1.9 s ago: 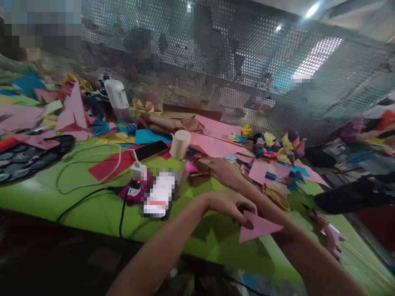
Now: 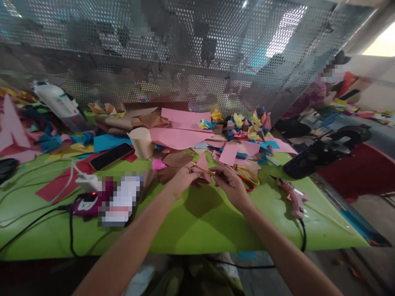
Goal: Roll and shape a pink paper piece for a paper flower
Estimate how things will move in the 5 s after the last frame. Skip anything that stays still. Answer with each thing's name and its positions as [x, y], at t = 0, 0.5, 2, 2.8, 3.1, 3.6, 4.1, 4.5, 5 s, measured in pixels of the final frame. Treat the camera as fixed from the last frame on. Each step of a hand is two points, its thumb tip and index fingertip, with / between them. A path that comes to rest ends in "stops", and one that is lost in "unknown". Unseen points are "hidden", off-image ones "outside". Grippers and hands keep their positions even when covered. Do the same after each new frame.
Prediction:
thin wooden stick: [207, 171] [214, 177] [213, 174] stops
left hand: [205, 173]/[203, 170] [208, 169]/[204, 169] [210, 168]/[204, 172] [213, 169]/[210, 172] [218, 177]/[210, 172] [214, 173]/[208, 171] stops
right hand: [215, 176]/[209, 172] [213, 178]/[207, 176] [214, 178]/[207, 174] [216, 176]/[217, 179] [215, 177]/[218, 179] [212, 178]/[212, 173] [213, 179]/[208, 176] [214, 177]/[209, 174] [215, 175]/[211, 176]

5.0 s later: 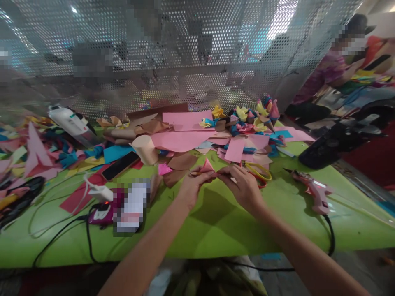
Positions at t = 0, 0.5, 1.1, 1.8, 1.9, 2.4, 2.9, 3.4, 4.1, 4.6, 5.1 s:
folded pink paper piece: [207, 169] [209, 173] [208, 174] [207, 173] [207, 173] [208, 175] [210, 177] [210, 180] [210, 176] stops
left hand: [216, 174]/[212, 173] [213, 179]/[214, 176] [216, 178]/[212, 180] [219, 180]/[212, 179] [220, 181]/[215, 179] [217, 178]/[214, 177] [216, 178]/[215, 177] [216, 186]/[215, 180] [219, 179]/[214, 177] [211, 172]/[212, 175] [209, 170]/[210, 174]

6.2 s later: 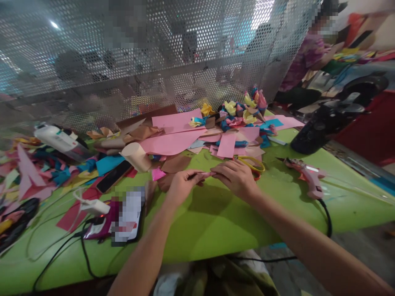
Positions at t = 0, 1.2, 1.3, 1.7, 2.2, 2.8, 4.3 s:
folded pink paper piece: [203, 175] [205, 175] [205, 175] [204, 175] [208, 176] stops
left hand: [209, 175]/[209, 175] [203, 180]/[210, 176] [201, 179]/[209, 176] [199, 178]/[204, 178] [205, 176]/[203, 179] [209, 176]/[205, 179] [205, 175]/[202, 179]
right hand: [213, 174]/[211, 172] [211, 175]/[211, 177] [212, 174]/[210, 176] [210, 175]/[210, 175] [212, 175]/[216, 179] [214, 176]/[215, 183] [213, 175]/[214, 179]

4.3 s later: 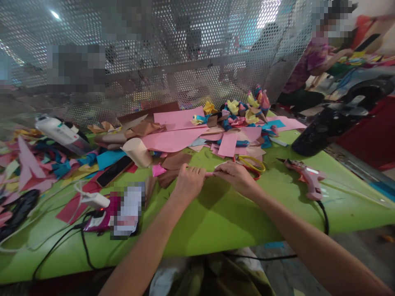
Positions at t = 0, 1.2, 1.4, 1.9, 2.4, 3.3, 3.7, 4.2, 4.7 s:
folded pink paper piece: [209, 174] [210, 179] [211, 180] [211, 176] [200, 170] [216, 180] [214, 179] [211, 171] [216, 168]
thin wooden stick: hidden hidden hidden [215, 176] [214, 168] hidden hidden hidden hidden
left hand: [205, 173]/[202, 177] [206, 179]/[203, 184] [208, 179]/[204, 184] [204, 178]/[207, 178] [201, 174]/[199, 173] [209, 173]/[213, 177] [217, 178]/[216, 178] [209, 173]/[210, 169] [212, 175]/[210, 172]
right hand: [213, 173]/[214, 177] [215, 178]/[217, 182] [217, 181]/[219, 186] [217, 179]/[212, 172] [225, 164]/[224, 164] [217, 170]/[215, 171] [213, 172]/[212, 169] [210, 177]/[213, 168] [213, 172]/[222, 174]

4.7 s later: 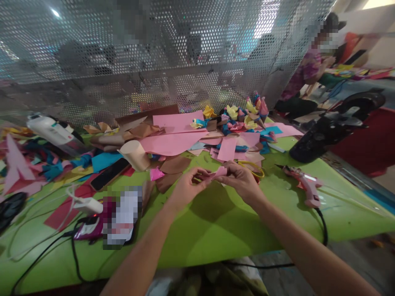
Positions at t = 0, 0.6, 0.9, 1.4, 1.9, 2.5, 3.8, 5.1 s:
right hand: [214, 177]/[222, 179] [216, 174]/[225, 177] [217, 172]/[221, 174] [217, 172]/[225, 175] [217, 172]/[224, 174] [218, 171]/[222, 173] [219, 172]/[224, 174] [213, 176]/[215, 167]

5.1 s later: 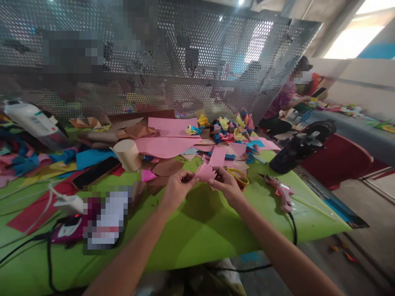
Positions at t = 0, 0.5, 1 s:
right hand: [206, 180]/[208, 172] [205, 180]/[210, 179] [205, 178]/[215, 182]

